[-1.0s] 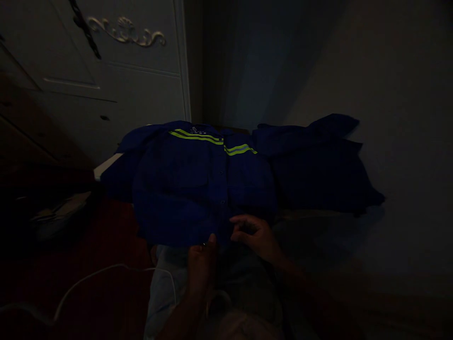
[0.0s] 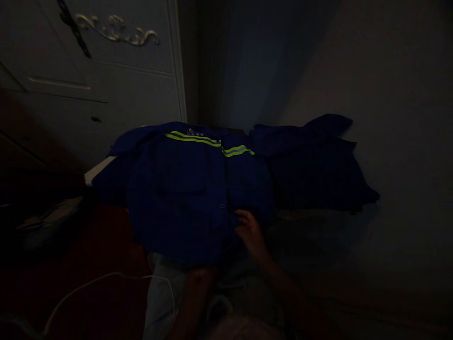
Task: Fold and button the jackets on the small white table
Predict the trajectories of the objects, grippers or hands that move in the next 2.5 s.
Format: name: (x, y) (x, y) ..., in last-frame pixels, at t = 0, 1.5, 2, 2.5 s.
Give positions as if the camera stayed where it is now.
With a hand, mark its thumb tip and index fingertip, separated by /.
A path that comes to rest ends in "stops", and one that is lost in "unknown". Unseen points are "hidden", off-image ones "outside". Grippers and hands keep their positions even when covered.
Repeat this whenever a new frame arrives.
right hand: (234, 227)/(234, 212) (222, 177)/(220, 171) (206, 162)/(210, 161) (237, 118)/(236, 123)

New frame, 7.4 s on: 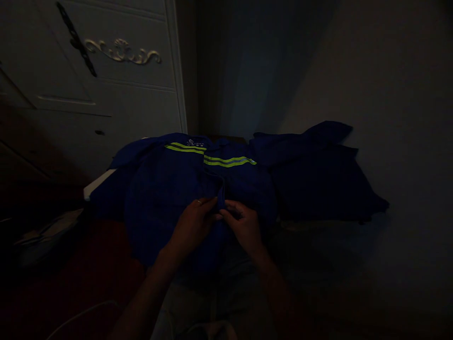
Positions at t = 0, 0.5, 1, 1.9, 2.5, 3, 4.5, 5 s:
left hand: (219, 213)/(221, 202) (217, 210)/(214, 211) (211, 210)/(215, 207) (210, 205)/(213, 206) (211, 207)/(216, 207) (217, 211)/(217, 209) (215, 196)/(213, 205) (216, 193)/(211, 207)
right hand: (221, 210)/(220, 202) (220, 207)/(227, 204) (223, 210)/(221, 193) (218, 206)/(211, 202) (215, 210)/(209, 207) (218, 206)/(211, 208) (217, 204)/(216, 203) (219, 203)/(219, 204)

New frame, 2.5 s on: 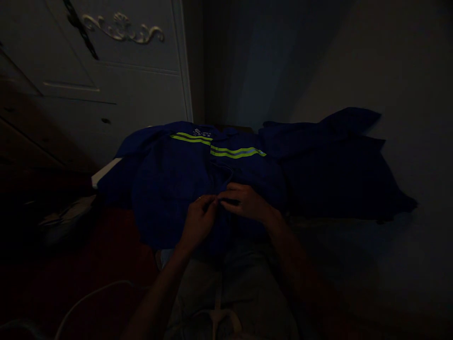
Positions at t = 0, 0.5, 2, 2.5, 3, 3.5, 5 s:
left hand: (218, 201)/(222, 200) (224, 205)/(224, 203) (222, 190)/(220, 199) (223, 187)/(218, 201) (227, 192)/(222, 202) (228, 205)/(225, 202) (217, 193)/(220, 195)
right hand: (222, 204)/(215, 201) (225, 200)/(218, 201) (224, 198)/(223, 196) (226, 197)/(226, 198) (229, 198)/(231, 203) (229, 201)/(228, 204) (218, 189)/(214, 184)

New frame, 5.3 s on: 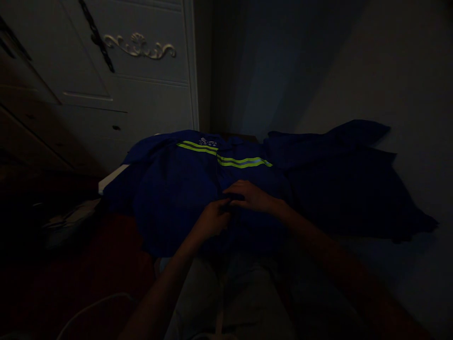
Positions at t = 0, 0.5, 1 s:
left hand: (227, 213)/(233, 204) (226, 194)/(225, 194) (222, 194)/(224, 196)
right hand: (229, 204)/(223, 195) (236, 194)/(232, 196) (232, 197)/(231, 196)

